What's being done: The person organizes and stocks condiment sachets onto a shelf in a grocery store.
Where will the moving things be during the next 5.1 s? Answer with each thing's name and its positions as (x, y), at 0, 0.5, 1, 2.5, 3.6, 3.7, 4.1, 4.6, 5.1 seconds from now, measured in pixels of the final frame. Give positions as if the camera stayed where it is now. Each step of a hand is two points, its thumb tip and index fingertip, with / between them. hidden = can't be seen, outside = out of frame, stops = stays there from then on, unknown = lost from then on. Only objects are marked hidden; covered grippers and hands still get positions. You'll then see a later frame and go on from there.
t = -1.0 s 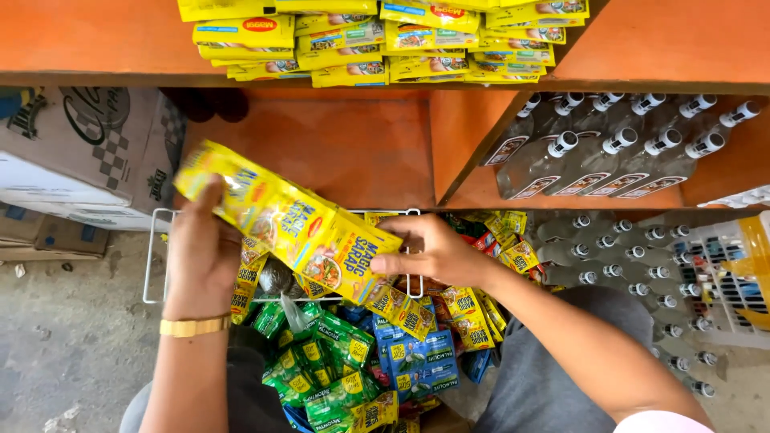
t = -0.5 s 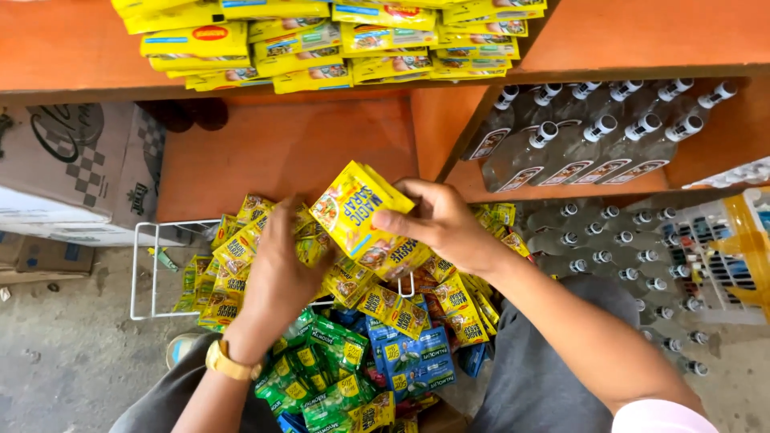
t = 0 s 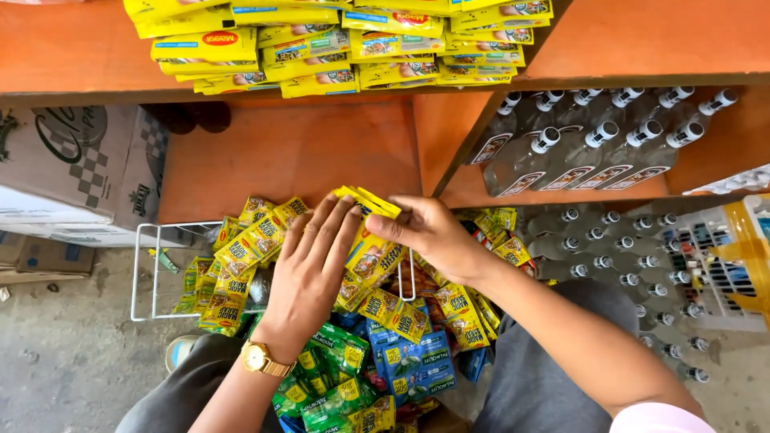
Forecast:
strip of yellow Magic Sarap sachets: (368, 235) (362, 242) (357, 237) (284, 213) hidden outside outside outside outside
left hand: (342, 252)/(348, 204) (341, 259)/(340, 217) (337, 250)/(338, 208) (359, 259)/(354, 222) (224, 45)/outside (225, 24)/outside outside (197, 12)/outside outside
right hand: (373, 224)/(358, 217) (374, 234)/(374, 224) (369, 225)/(369, 229) (353, 175)/(351, 164) outside outside outside outside outside

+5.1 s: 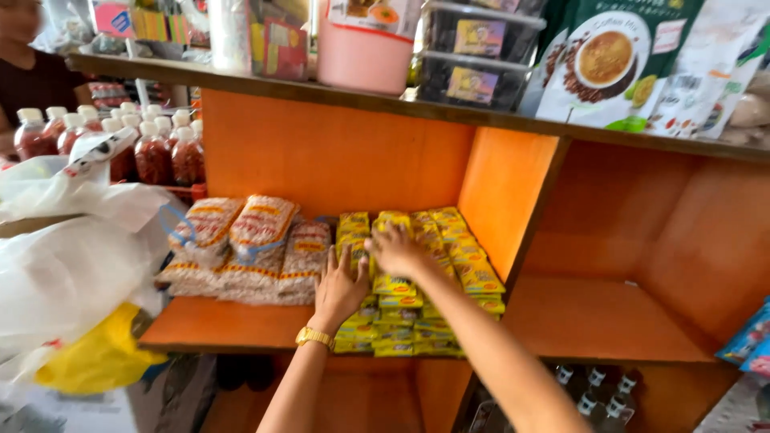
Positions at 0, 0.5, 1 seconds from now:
strip of yellow Magic Sarap sachets: (393, 265) (399, 246) (399, 246)
left hand: (367, 265)/(346, 244) (362, 254)/(354, 228) (400, 247)/(388, 224)
right hand: (365, 241)/(374, 223) (385, 215)/(388, 205) (417, 225)/(424, 220)

